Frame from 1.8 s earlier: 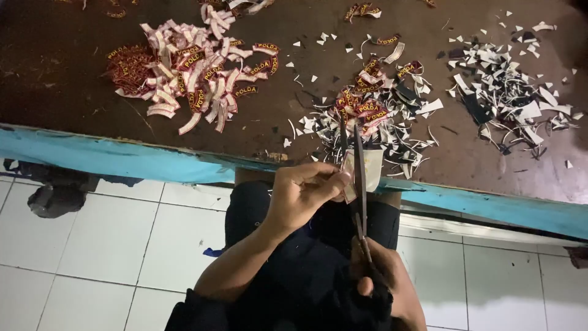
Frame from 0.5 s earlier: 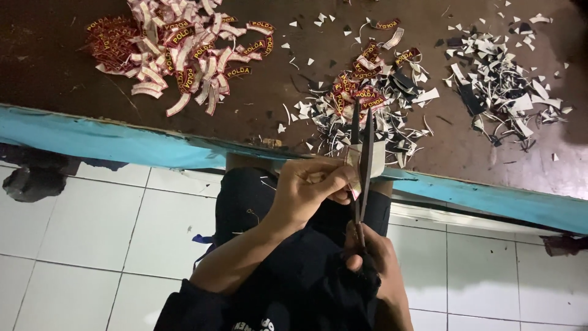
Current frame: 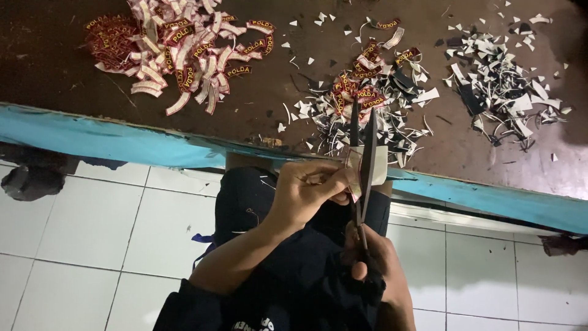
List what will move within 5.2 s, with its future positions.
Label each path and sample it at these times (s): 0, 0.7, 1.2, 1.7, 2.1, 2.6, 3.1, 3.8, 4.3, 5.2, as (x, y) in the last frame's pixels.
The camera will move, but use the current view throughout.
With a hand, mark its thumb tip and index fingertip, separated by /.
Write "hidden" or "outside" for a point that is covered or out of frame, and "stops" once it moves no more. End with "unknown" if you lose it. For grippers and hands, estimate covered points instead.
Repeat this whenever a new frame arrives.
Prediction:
large black tailor's scissors: (359, 206) (363, 209) (365, 212) (367, 214) (367, 215) (366, 216) (367, 213) (366, 207) (369, 201) (351, 207)
curved maroon POLDA patch: (354, 174) (360, 180) (361, 180) (363, 181) (364, 183) (364, 185) (364, 184) (362, 181) (332, 161) (339, 167)
pale backing fabric offcut: (379, 164) (385, 171) (388, 173) (391, 171) (391, 176) (390, 179) (391, 175) (387, 161) hidden hidden
left hand: (350, 176)/(354, 176) (355, 181)/(363, 181) (357, 182)/(364, 184) (362, 181)/(368, 188) (361, 184)/(367, 184) (360, 185)/(366, 187) (361, 187)/(366, 186) (360, 184)/(367, 184) (331, 163)/(338, 158) (335, 171)/(340, 167)
right hand: (358, 269)/(353, 256) (362, 272)/(355, 256) (365, 271)/(359, 258) (359, 269)/(353, 254) (360, 271)/(356, 256) (366, 272)/(354, 255) (363, 269)/(354, 253) (350, 252)/(354, 250) (365, 257)/(357, 246) (352, 273)/(357, 263)

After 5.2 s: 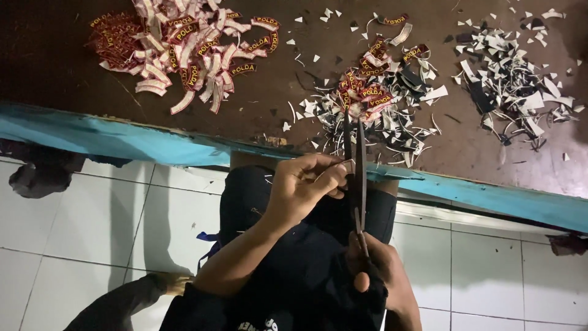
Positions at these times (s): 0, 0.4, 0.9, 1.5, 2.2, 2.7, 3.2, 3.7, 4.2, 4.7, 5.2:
large black tailor's scissors: (357, 210) (358, 209) (361, 207) (381, 201) (366, 205) (361, 204) (358, 201) (359, 203) (356, 205) (352, 202) (352, 200)
curved maroon POLDA patch: (345, 169) (345, 169) (343, 168) (331, 149) (322, 144) (323, 144) (319, 142) (215, 92) (202, 92) hidden hidden
left hand: (342, 173)/(347, 169) (344, 175)/(348, 169) (343, 172)/(349, 164) (327, 150)/(328, 145) (330, 154)/(327, 137) (327, 151)/(326, 137) (325, 152)/(322, 138) (216, 101)/(212, 88) (206, 94)/(196, 83) (207, 86)/(193, 71) (315, 65)/(310, 49)
right hand: (359, 277)/(363, 266) (357, 272)/(360, 266) (355, 266)/(363, 261) (375, 262)/(370, 256) (359, 259)/(361, 257) (357, 261)/(358, 257) (353, 252)/(356, 256) (352, 239)/(352, 249) (348, 235)/(348, 244) (345, 231)/(344, 240) (345, 229)/(344, 235)

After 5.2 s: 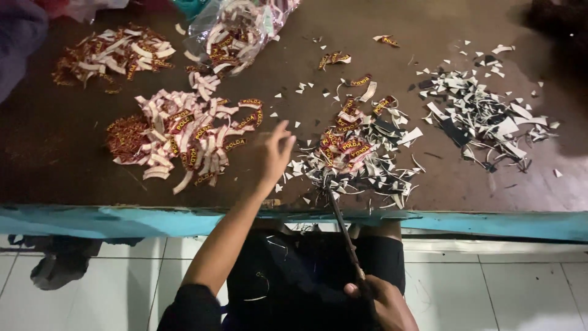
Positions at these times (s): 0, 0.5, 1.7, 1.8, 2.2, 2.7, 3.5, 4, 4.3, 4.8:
large black tailor's scissors: (349, 250) (364, 249) (361, 241) (360, 238) (360, 241) stops
curved maroon POLDA patch: (329, 141) (331, 131) (208, 104) (210, 104) hidden hidden hidden hidden hidden hidden
curved maroon POLDA patch: hidden hidden (353, 145) (353, 145) (353, 145) (353, 145) (353, 145) (350, 137) (351, 142) (309, 113)
left hand: (293, 133)/(287, 121) (328, 120)/(326, 119) (213, 112)/(216, 112) (213, 113)/(203, 95) (211, 126)/(212, 102) (350, 149)/(349, 143) (350, 151)/(350, 150) (343, 141)/(353, 130) (353, 144)/(351, 142) (315, 121)/(315, 113)
right hand: (346, 283)/(348, 289) (356, 274)/(357, 288) (358, 271)/(362, 262) (357, 273)/(357, 270) (354, 268)/(354, 284) (353, 271)/(354, 282) (351, 274)/(351, 279) (350, 274)/(354, 282) stops

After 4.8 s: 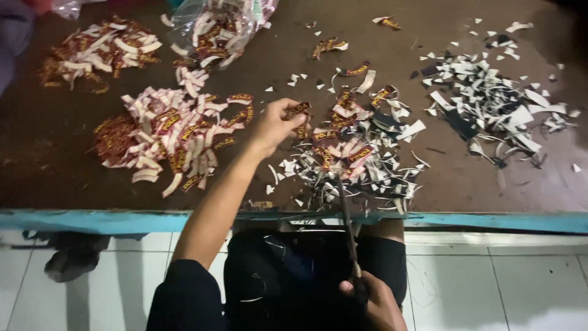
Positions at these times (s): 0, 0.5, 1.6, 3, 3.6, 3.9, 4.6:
curved maroon POLDA patch: (297, 110) (221, 117) hidden hidden hidden hidden hidden
curved maroon POLDA patch: hidden hidden (266, 125) (202, 129) (196, 126) (198, 128) (199, 132)
left hand: (303, 118)/(304, 109) (223, 134)/(228, 110) (269, 127)/(263, 131) (211, 121)/(211, 138) (203, 123)/(210, 139) (202, 131)/(204, 126) (216, 132)/(215, 130)

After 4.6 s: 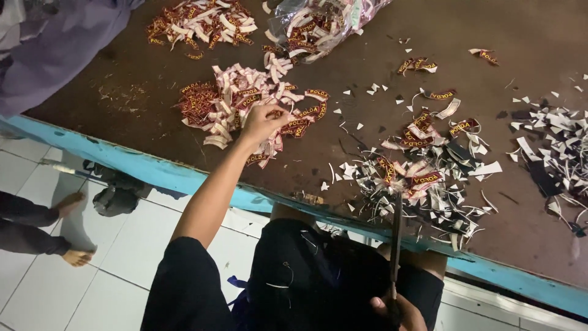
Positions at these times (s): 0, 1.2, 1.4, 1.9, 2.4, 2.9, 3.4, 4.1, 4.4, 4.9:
large black tailor's scissors: (395, 263) (389, 266) (389, 266) (396, 264) (460, 224) (468, 240) (476, 278) (380, 291) (380, 286) (381, 282)
curved maroon POLDA patch: (415, 143) (415, 143) (415, 143) (404, 128) (384, 211) (381, 253) (359, 233) (352, 245) stops
left hand: (290, 118)/(290, 116) (381, 134)/(387, 131) (397, 146)/(399, 137) (393, 139)/(393, 144) (367, 208)/(368, 201) (379, 277)/(386, 235) (361, 236)/(369, 213) (364, 237)/(370, 236) (362, 236)/(369, 227) (362, 234)/(369, 230)
right hand: (371, 297)/(376, 303) (367, 295)/(372, 304) (370, 296)/(372, 301) (378, 294)/(376, 304) (404, 271)/(394, 244) (391, 262)/(416, 279) (406, 326)/(413, 313) outside outside outside

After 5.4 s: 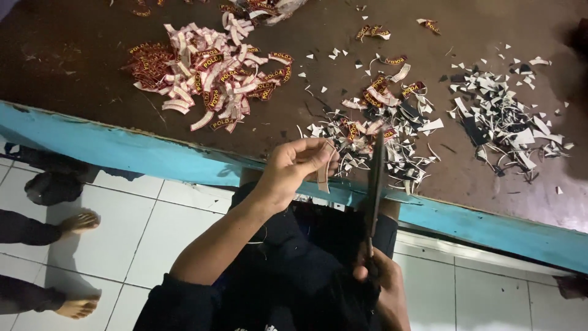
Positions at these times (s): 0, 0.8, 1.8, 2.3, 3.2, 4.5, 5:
large black tailor's scissors: (372, 217) (360, 227) (356, 225) (356, 224) (371, 221) (349, 230) (350, 224)
curved maroon POLDA patch: (325, 168) (328, 150) (331, 167) (331, 168) (339, 163) (333, 160) (334, 161)
left hand: (328, 155)/(335, 144) (314, 143)/(321, 132) (343, 175)/(343, 166) (345, 177)/(343, 168) (332, 165)/(339, 157) (336, 175)/(334, 166) (339, 177)/(339, 172)
right hand: (356, 265)/(360, 271) (352, 278)/(349, 276) (351, 281)/(359, 280) (349, 277)/(358, 281) (359, 275)/(362, 277) (347, 284)/(350, 282) (347, 278)/(350, 279)

